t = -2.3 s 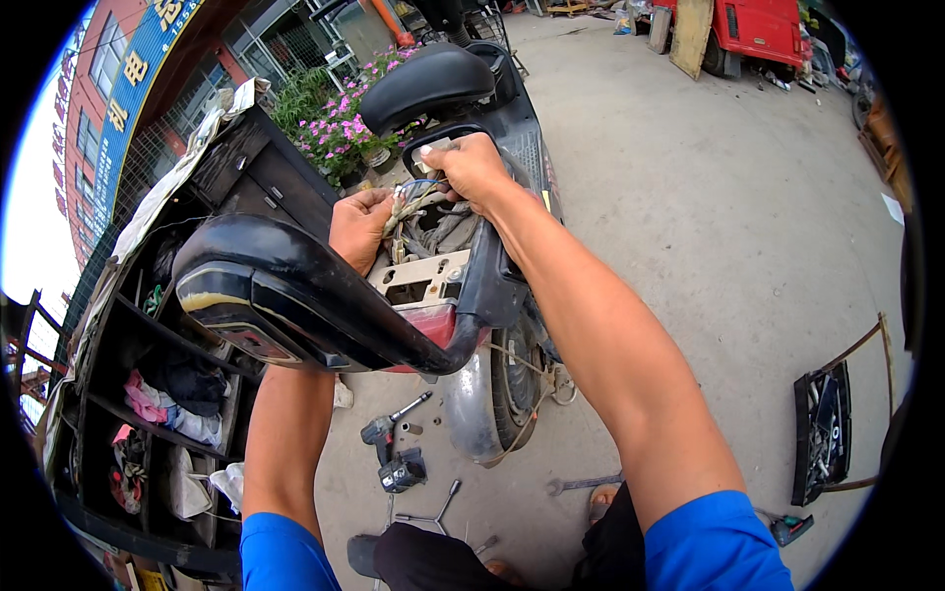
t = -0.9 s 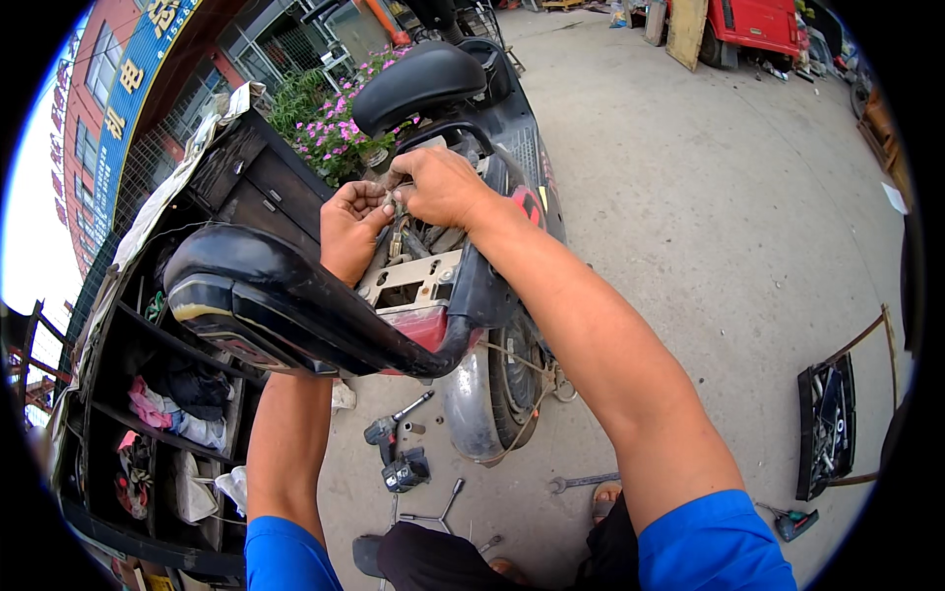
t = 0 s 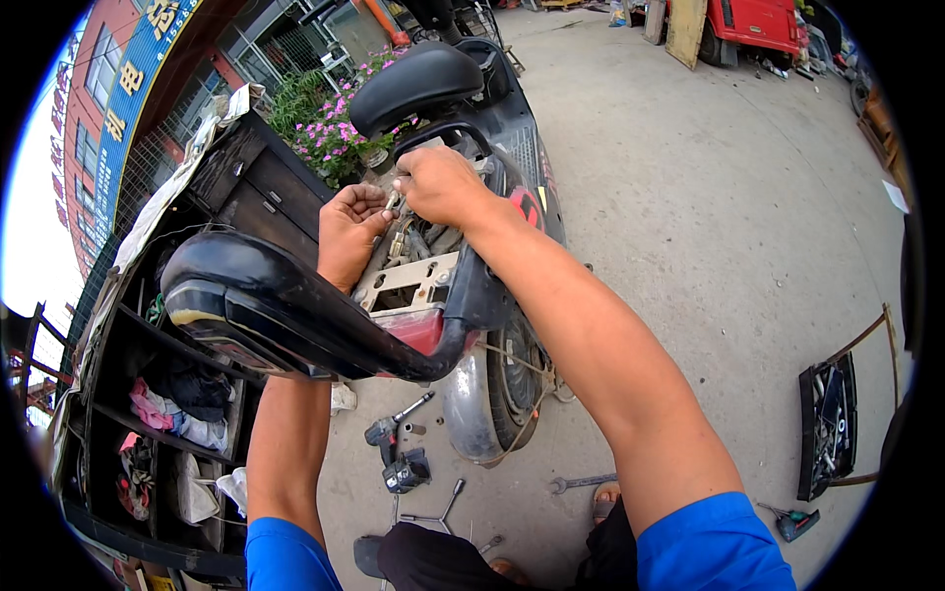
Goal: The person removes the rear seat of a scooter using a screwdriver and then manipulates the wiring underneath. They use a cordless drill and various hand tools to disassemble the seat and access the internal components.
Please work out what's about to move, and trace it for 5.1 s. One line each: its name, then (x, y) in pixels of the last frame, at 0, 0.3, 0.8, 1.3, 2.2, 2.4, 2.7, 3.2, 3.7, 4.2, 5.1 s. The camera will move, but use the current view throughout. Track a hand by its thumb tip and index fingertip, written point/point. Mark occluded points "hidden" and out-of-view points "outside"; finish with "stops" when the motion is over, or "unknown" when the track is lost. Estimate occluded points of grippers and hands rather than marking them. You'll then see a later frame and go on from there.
left hand: (389, 206)/(383, 191) (386, 210)/(385, 197) (381, 201)/(385, 195) (382, 201)/(383, 198) (382, 200)/(386, 198) (379, 200)/(383, 198) (378, 196)/(383, 194) (391, 206)/(392, 214) (391, 204)/(394, 210) stops
right hand: (400, 185)/(404, 177) (399, 185)/(402, 179) (397, 188)/(398, 184) (401, 202)/(400, 188) (393, 207)/(388, 184) (402, 195)/(389, 183) (395, 188)/(391, 183) (397, 182)/(413, 183) (400, 178)/(413, 180) (395, 182)/(399, 178) (391, 204)/(399, 183)

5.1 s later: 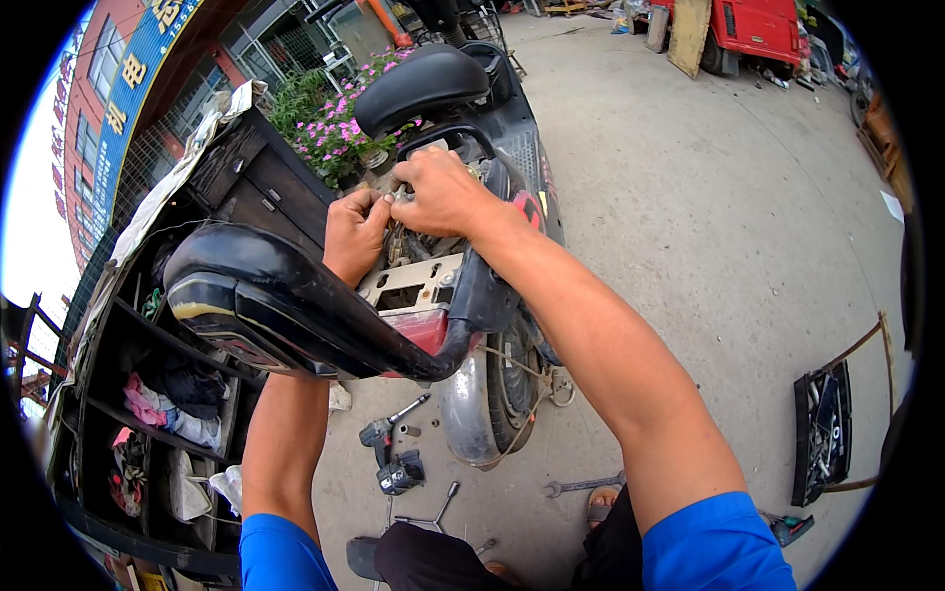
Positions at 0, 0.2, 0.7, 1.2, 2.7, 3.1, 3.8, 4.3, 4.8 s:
right hand: (395, 204)/(403, 184) (396, 203)/(404, 186) (404, 197)/(401, 190) (399, 202)/(401, 189) (399, 203)/(401, 191) (400, 203)/(397, 191) (403, 206)/(402, 189) (400, 205)/(396, 187) (397, 176)/(413, 184)

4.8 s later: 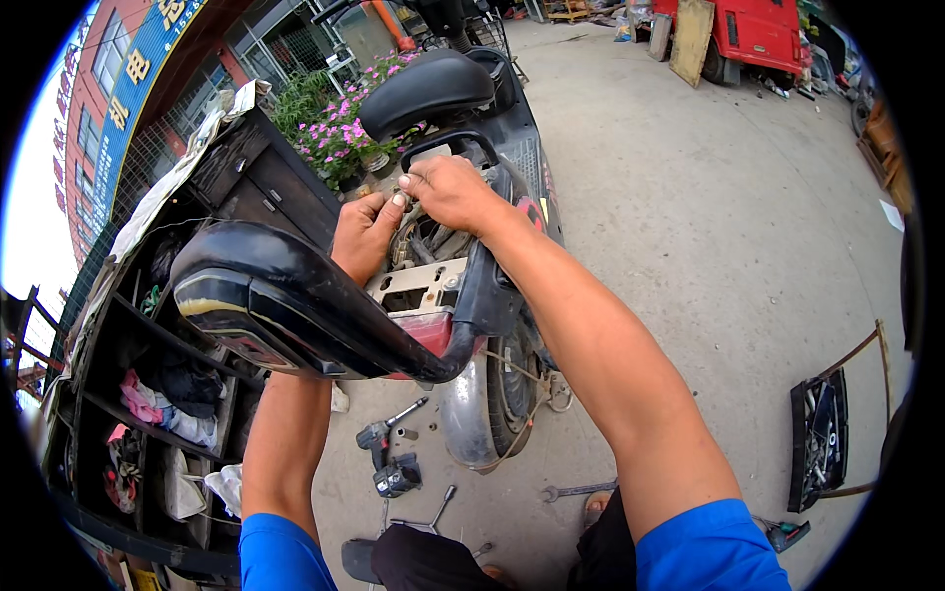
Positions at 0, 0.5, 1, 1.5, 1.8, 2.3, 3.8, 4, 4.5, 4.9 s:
right hand: (402, 180)/(417, 189) (411, 180)/(428, 188) (430, 158)/(443, 173) (414, 171)/(436, 164) (425, 190)/(433, 174) (424, 191)/(425, 183) (413, 206)/(415, 188) stops

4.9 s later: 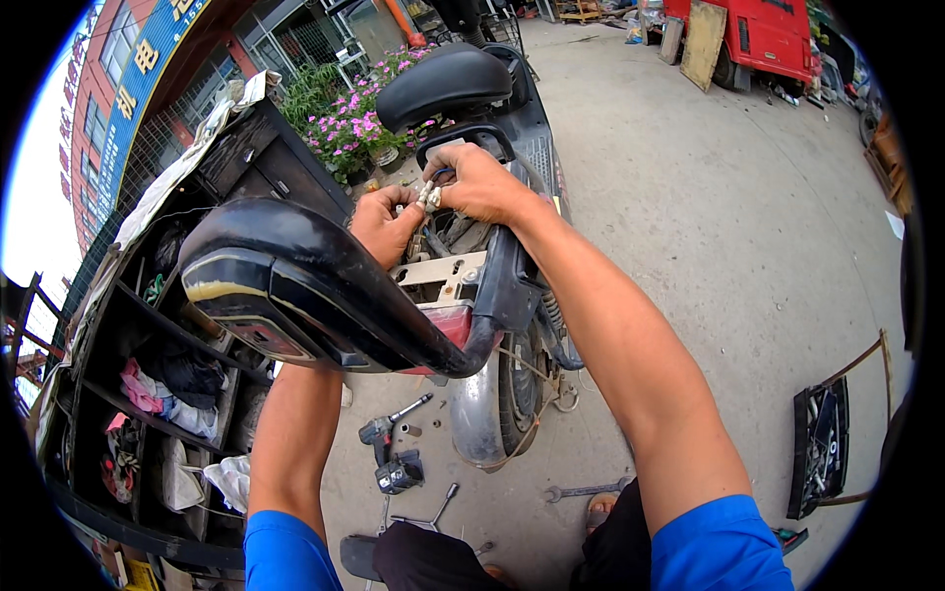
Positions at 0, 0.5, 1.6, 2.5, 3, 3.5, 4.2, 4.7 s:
left hand: (420, 206)/(420, 210) (423, 205)/(422, 212) (419, 200)/(418, 205) (414, 197)/(415, 186) (414, 193)/(416, 184) (410, 192)/(410, 185) stops

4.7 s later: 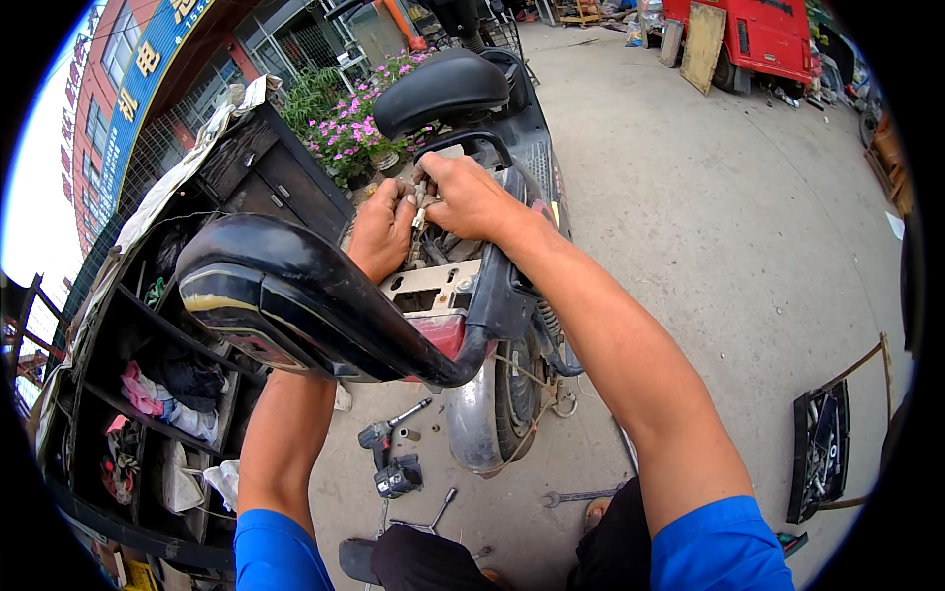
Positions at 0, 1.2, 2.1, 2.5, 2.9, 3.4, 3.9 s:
wiring bundle with white connectors: (419, 214) (429, 202) (432, 194) (430, 198) (429, 202) (425, 209) (422, 210)
left hand: (410, 196)/(409, 198) (428, 208)/(431, 204) (427, 212)/(422, 213) (424, 208)/(425, 211) (416, 206)/(414, 219) (413, 203)/(414, 224) (412, 200)/(411, 226)
right hand: (425, 201)/(428, 179) (420, 185)/(436, 188) (437, 188)/(449, 189) (427, 185)/(443, 189) (423, 188)/(439, 190) stops

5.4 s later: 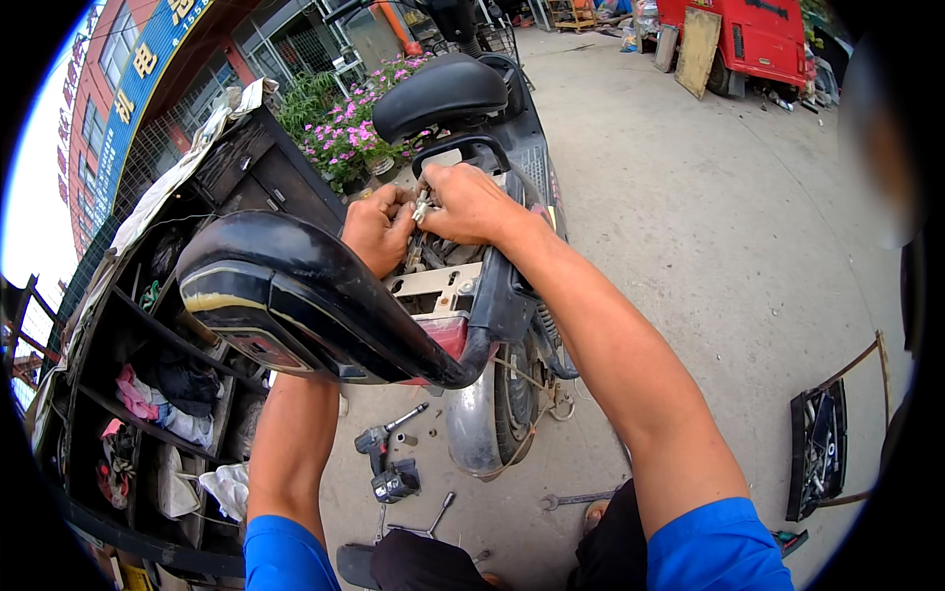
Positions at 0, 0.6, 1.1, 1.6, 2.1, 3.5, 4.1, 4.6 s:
wiring bundle with white connectors: (421, 210) (419, 212) (418, 210) (417, 211) (417, 209) (431, 194) stops
right hand: (425, 213)/(438, 195) (424, 212)/(435, 193) (419, 212)/(435, 192) (419, 211)/(435, 189) (423, 207)/(435, 186) (420, 180)/(442, 188) (436, 183)/(446, 189) (435, 158)/(454, 170)

